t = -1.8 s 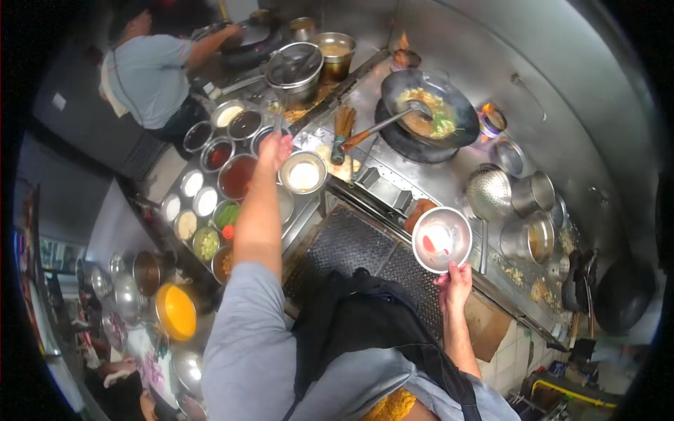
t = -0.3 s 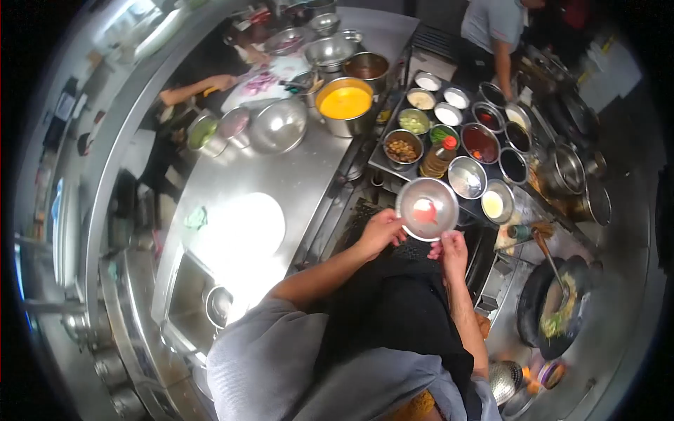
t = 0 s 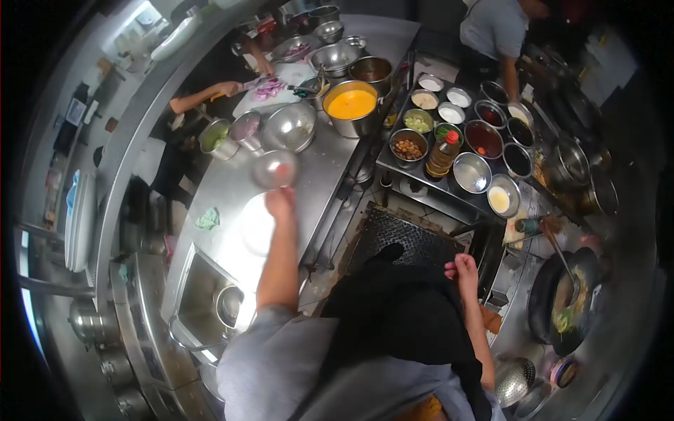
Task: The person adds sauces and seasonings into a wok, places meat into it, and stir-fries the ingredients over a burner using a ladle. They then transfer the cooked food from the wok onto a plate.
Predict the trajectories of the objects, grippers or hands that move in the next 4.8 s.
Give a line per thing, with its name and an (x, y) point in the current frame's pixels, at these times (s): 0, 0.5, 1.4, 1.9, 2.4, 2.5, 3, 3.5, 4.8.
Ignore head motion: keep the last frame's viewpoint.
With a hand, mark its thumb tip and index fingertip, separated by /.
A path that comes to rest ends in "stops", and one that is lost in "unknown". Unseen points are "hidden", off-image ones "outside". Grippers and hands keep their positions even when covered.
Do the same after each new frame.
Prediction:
long steel ladle with wooden handle: (562, 261) (562, 261) (582, 268) (580, 266) (575, 270) (578, 268) (579, 268) (577, 272) (579, 275)
orange cloth: (491, 319) (491, 319) (519, 323) (544, 295) (515, 293) (526, 296) (534, 302) (538, 304) (515, 296)
left hand: (278, 181)/(284, 185) (334, 173)/(336, 170) (562, 255)/(571, 255) (565, 218)/(573, 231) (550, 232)/(563, 240) (551, 225)/(566, 234) (552, 225)/(566, 235) (550, 236)/(565, 243) (552, 236)/(568, 244)
right hand: (457, 254)/(456, 254) (470, 323)/(469, 325) (526, 331)/(526, 318) (551, 297)/(550, 294) (527, 297)/(528, 293) (535, 301)/(536, 296) (542, 304)/(542, 300) (545, 306)/(544, 303) (526, 301)/(527, 297)

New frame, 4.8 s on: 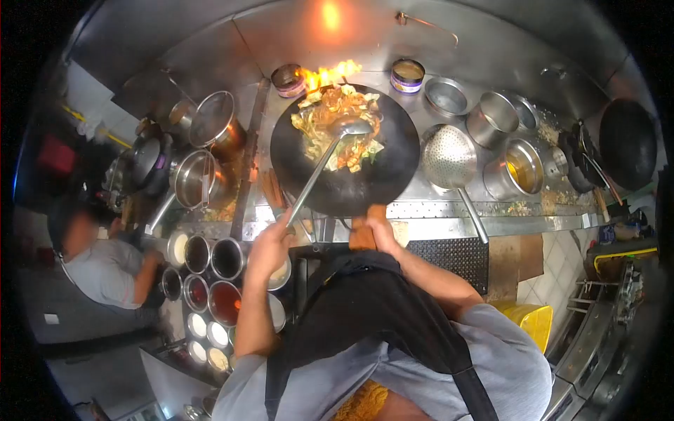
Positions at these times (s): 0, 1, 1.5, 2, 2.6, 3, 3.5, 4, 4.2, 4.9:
black wok: (344, 151) (339, 123) (339, 123) (343, 135) (347, 149) (342, 130) (341, 129) (341, 128) (339, 123) (340, 119)
long steel ladle with wooden handle: (316, 173) (310, 124) (316, 159) (319, 177) (328, 160) (306, 195) (304, 194) (296, 178) (305, 156) (324, 165)
orange cloth: (365, 230) (359, 175) (359, 174) (358, 202) (362, 232) (354, 185) (359, 186) (359, 177) (357, 174) (413, 262)
left hand: (289, 235)/(288, 207) (307, 167)/(299, 152) (281, 200)/(288, 179) (294, 234)/(292, 211) (309, 220)/(305, 195) (273, 254)/(273, 228) (275, 251)/(274, 228) (275, 236)/(270, 213) (302, 193)/(294, 175) (350, 283)/(351, 276)
right hand: (365, 213)/(360, 209) (356, 161)/(352, 162) (357, 161)/(351, 164) (357, 191)/(353, 187) (361, 214)/(355, 210) (354, 175)/(352, 174) (358, 178)/(352, 178) (358, 164)/(354, 165) (355, 160)/(351, 164) (408, 257)/(408, 253)

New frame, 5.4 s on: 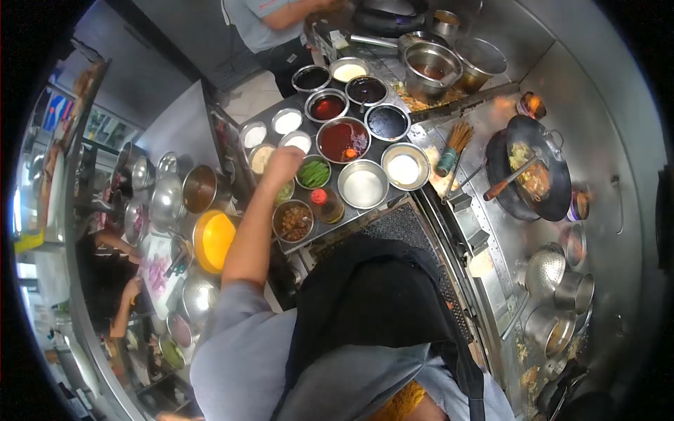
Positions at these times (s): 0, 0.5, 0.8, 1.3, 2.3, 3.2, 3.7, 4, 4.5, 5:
black wok: (537, 168) (537, 168) (537, 168) (537, 168) (537, 168) (536, 177) (537, 182) (528, 188) (528, 187) (538, 172)
long steel ladle with wooden handle: (514, 176) (514, 176) (514, 176) (514, 176) (514, 176) (510, 164) (523, 170) (520, 179) (525, 183) (535, 151)
orange cloth: (453, 299) (439, 306) (435, 306) (436, 308) (513, 304) (518, 211) (512, 219) (489, 236) (490, 238) (519, 208)
handful of green scallion pieces: (313, 174) (313, 174) (311, 167) (319, 136) (561, 139) (533, 193) hidden hidden hidden hidden
left hand: (302, 152)/(303, 152) (313, 170)/(313, 169) (311, 169)/(311, 163) (321, 146)/(321, 141) (561, 142)/(559, 133) (478, 163)/(487, 153) (485, 171)/(499, 158) (484, 186)/(499, 173) (489, 192)/(504, 177) (514, 162)/(521, 149)
right hand: (435, 296)/(435, 300) (422, 301)/(425, 305) (424, 300)/(421, 306) (436, 294)/(436, 296) (520, 293)/(519, 291) (529, 204)/(526, 201) (520, 215)/(516, 210) (500, 228)/(497, 223) (502, 229)/(500, 223) (528, 202)/(521, 196)

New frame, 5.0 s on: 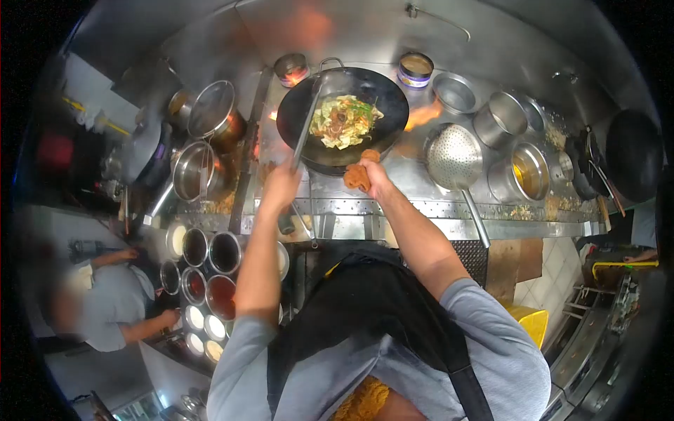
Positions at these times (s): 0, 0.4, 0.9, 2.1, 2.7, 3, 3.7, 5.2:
black wok: (342, 117) (343, 117) (350, 139) (350, 130) (344, 114) (347, 122) (348, 129) (344, 119)
long steel ladle with wooden handle: (307, 124) (315, 157) (317, 172) (320, 175) (307, 160) (289, 196) (312, 182) (316, 164)
orange cloth: (359, 174) (359, 172) (366, 221) (367, 198) (361, 171) (364, 180) (365, 203) (360, 174)
left hand: (298, 172)/(291, 152) (281, 199)/(289, 175) (294, 232)/(289, 207) (298, 235)/(295, 209) (300, 214)/(291, 195) (253, 261)/(253, 234) (280, 245)/(281, 220) (283, 212)/(288, 185)
right hand: (358, 159)/(349, 162) (358, 160)/(349, 163) (365, 204)/(359, 202) (367, 187)/(360, 185) (360, 158)/(354, 160) (364, 166)/(358, 169) (365, 190)/(358, 189) (359, 160)/(349, 165)

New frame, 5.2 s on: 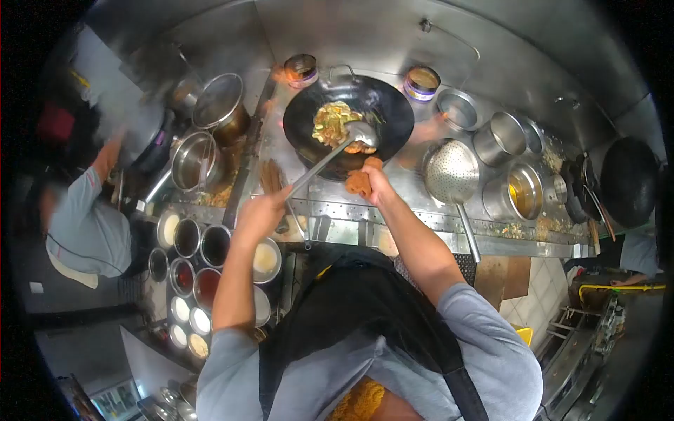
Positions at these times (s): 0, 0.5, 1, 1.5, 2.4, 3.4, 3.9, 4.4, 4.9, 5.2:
black wok: (349, 124) (352, 153) (354, 154) (355, 156) (361, 150) (363, 165) (372, 217) (457, 248) (419, 322) (371, 314)
long steel ladle with wooden handle: (319, 166) (311, 188) (314, 184) (311, 188) (289, 182) (343, 226) (423, 311) (588, 263) (550, 310) (517, 314)
orange cloth: (360, 180) (364, 233) (366, 233) (371, 233) (378, 221) (397, 244) (464, 233) (508, 165) (458, 224) (420, 232)
left hand: (283, 210)/(290, 184) (285, 244)/(283, 218) (284, 245)/(282, 219) (280, 253)/(277, 226) (262, 255)/(258, 227) (334, 255)/(337, 240) (443, 331)/(425, 311) (605, 250)/(584, 259) (569, 281)/(549, 299) (537, 280)/(519, 300)
right hand: (360, 166)/(350, 170) (363, 217)/(355, 214) (365, 219)/(360, 212) (370, 216)/(362, 212) (380, 206)/(371, 205) (393, 233)/(385, 230) (454, 229)/(443, 225) (502, 172)/(487, 179) (454, 231)/(439, 241) (413, 239)/(399, 248)

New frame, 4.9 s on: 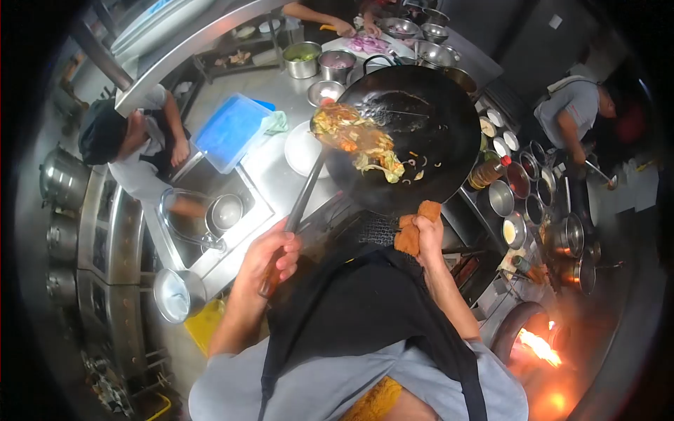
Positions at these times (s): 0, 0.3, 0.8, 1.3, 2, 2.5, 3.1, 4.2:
long steel ladle with wooden handle: (305, 194) (310, 203) (308, 214) (322, 190) (338, 199) (316, 228) (352, 213) (342, 218)
orange cloth: (414, 230) (419, 223) (425, 221) (430, 214) (430, 213) (424, 209) stops
left hand: (291, 234)/(300, 213) (305, 244)/(307, 223) (313, 256)/(304, 236) (306, 246)/(304, 220) (321, 252)/(321, 229) (288, 280)/(295, 261) (321, 263)/(327, 244) (322, 267)/(322, 246)
right hand: (416, 218)/(418, 206) (421, 212)/(424, 199) (428, 209)/(432, 197) (431, 201)/(434, 188) (431, 201)/(433, 190) (426, 197)/(428, 186) stops

